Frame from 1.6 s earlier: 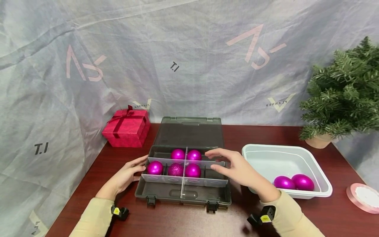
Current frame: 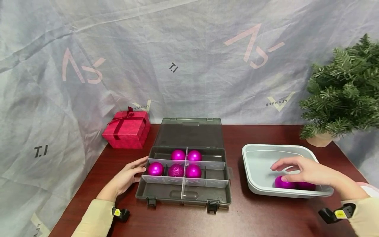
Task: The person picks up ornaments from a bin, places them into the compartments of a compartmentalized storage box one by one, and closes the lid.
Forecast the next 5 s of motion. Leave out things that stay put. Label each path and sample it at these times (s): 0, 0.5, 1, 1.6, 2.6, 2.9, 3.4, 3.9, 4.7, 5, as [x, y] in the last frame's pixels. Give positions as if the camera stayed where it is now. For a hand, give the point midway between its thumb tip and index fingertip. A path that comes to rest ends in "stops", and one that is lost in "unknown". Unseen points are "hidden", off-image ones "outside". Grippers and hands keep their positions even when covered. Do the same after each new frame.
magenta ball ornament: [284, 182] [284, 182] [280, 178] [272, 166] [229, 158] [218, 163] [214, 170] [214, 173] stops
right hand: [280, 174] [285, 183] [281, 176] [275, 165] [230, 157] [220, 162] [215, 169] [216, 168] [267, 155] [281, 159]

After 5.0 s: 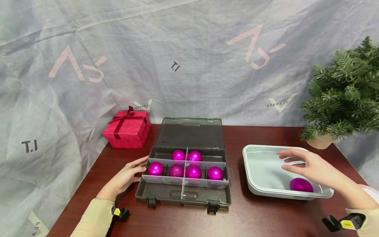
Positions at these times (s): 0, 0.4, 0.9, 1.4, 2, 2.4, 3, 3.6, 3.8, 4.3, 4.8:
magenta ball ornament: [301, 186] [301, 186] [300, 185] [300, 181] [270, 157] [244, 153] [200, 161] [173, 177] [170, 182] [169, 187] [171, 188]
right hand: [282, 161] [295, 176] [298, 183] [297, 180] [273, 156] [247, 151] [202, 159] [173, 175] [169, 180] [168, 186] [169, 189]

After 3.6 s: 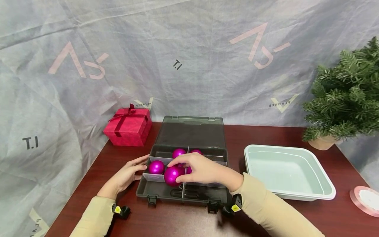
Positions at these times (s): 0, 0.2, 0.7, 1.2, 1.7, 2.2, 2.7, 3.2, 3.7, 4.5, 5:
magenta ball ornament: [174, 176] [171, 181] [170, 186] [172, 187] [173, 188] [173, 188] [173, 188] [165, 187] stops
left hand: [150, 161] [150, 160] [150, 161] [150, 161] [150, 161] [150, 161] [150, 160] [149, 156] [153, 133] [162, 125] [161, 125]
right hand: [174, 174] [170, 179] [169, 185] [170, 188] [170, 189] [177, 177] [184, 186] [181, 188] [179, 179] [228, 121] [227, 129]

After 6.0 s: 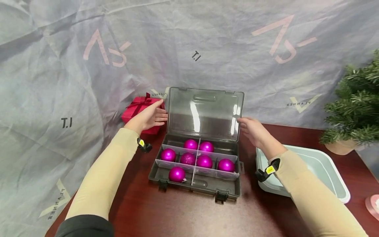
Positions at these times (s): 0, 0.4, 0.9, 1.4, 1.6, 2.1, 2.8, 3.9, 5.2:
gray translucent storage box with hinged lid: [198, 146] [199, 146] [199, 153] [197, 164] stops
left hand: [167, 107] [163, 105] [156, 112] [152, 136] [151, 146] [153, 167] [161, 163] [218, 193] [216, 192]
right hand: [241, 118] [247, 118] [253, 124] [250, 149] [248, 161] [242, 183] [243, 197] [230, 205] [227, 194]

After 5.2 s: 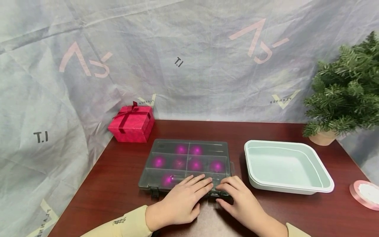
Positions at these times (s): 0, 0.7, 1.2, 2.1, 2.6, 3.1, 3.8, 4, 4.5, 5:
left hand: [208, 195] [209, 196] [176, 188] [146, 194] stops
right hand: [219, 195] [218, 194] [218, 193] [166, 214] [159, 205] [157, 203] [157, 191] [158, 188] stops

